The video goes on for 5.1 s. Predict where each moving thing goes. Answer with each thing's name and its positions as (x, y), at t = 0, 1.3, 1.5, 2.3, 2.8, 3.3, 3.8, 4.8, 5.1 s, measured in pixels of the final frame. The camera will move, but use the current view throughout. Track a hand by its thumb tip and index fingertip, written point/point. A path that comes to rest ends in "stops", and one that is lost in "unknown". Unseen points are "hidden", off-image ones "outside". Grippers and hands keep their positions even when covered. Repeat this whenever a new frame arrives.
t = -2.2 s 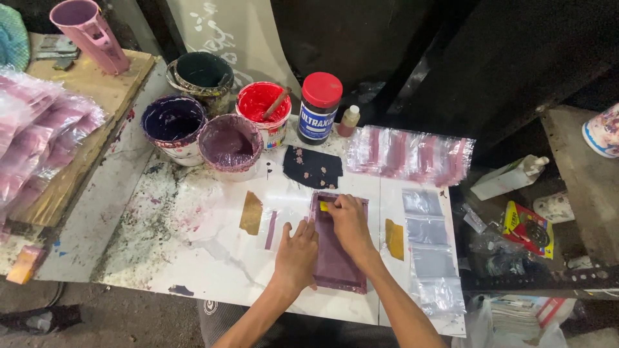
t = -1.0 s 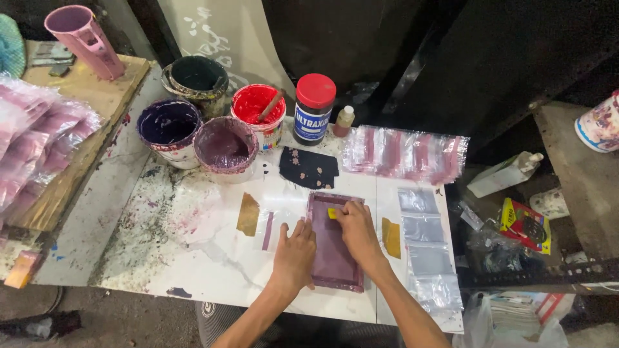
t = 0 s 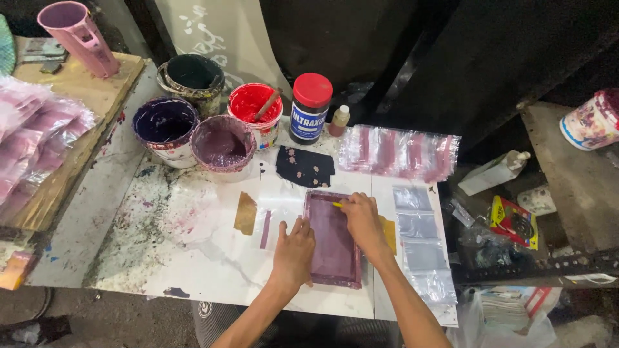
small yellow squeegee: (338, 204) (330, 258) (333, 260) (328, 205) (328, 264) (322, 211) (329, 266) (330, 210) (330, 247)
right hand: (347, 211)/(339, 206) (345, 266)/(331, 259) (340, 266)/(329, 262) (335, 210)/(328, 207) (341, 266)/(330, 267) (326, 212)/(326, 218) (338, 263)/(333, 271) (339, 216)/(334, 213) (343, 253)/(332, 249)

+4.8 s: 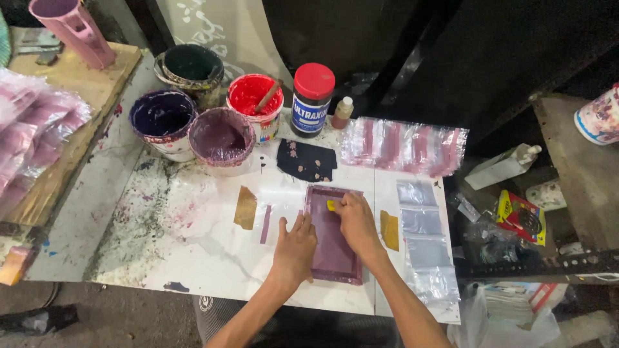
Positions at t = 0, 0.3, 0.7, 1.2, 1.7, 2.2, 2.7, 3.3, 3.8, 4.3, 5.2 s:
small yellow squeegee: (332, 205) (331, 243) (335, 239) (325, 238) (334, 207) (332, 204) (329, 247) (338, 208) (338, 194) stops
left hand: (311, 279)/(312, 229) (312, 279)/(312, 231) (310, 282)/(310, 229) (312, 280)/(312, 229) (310, 283)/(309, 229) (311, 282)/(310, 230) (311, 281)/(311, 233) (310, 282)/(311, 229) (313, 284)/(311, 234) (297, 241)/(308, 228) (277, 235)/(282, 238)
right hand: (340, 211)/(335, 208) (344, 249)/(333, 245) (351, 246)/(334, 243) (339, 242)/(324, 237) (341, 212)/(334, 206) (341, 208)/(333, 205) (342, 250)/(328, 248) (342, 211)/(337, 209) (339, 195)/(336, 193) (343, 191)/(342, 182) (355, 252)/(365, 228)

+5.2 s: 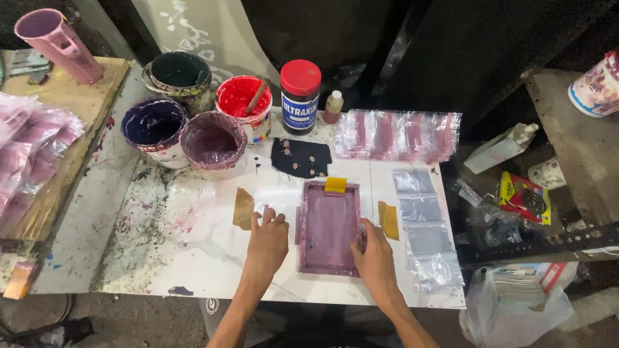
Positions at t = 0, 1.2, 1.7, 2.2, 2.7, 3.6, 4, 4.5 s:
purple ink-stained screen printing frame: (330, 228) (330, 228) (330, 227) (361, 226) stops
right hand: (353, 243)/(361, 219) (353, 242)/(361, 218) (353, 241)/(361, 217) (386, 240)/(394, 217) (388, 244)/(398, 220) (389, 245)/(397, 221) (396, 237)/(402, 219) (391, 243)/(395, 223)

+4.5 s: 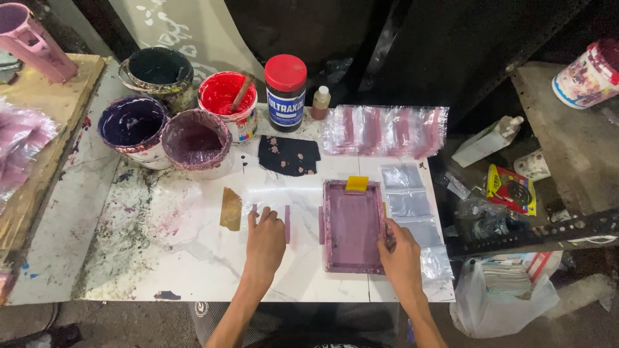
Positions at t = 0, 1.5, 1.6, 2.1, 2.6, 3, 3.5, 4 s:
small yellow squeegee: (357, 184) (357, 184) (357, 184) (357, 184) (356, 181) (354, 196) (359, 212) (354, 200)
left hand: (270, 231)/(277, 236) (267, 231)/(275, 238) (267, 230)/(275, 236) (281, 222)/(292, 208) (342, 274)/(330, 222) stops
right hand: (381, 238)/(384, 218) (379, 238)/(384, 216) (379, 238)/(385, 216) (390, 218)/(389, 204) (368, 184)/(360, 167) (366, 198)/(356, 200) (372, 223)/(361, 215) (371, 206)/(352, 201)

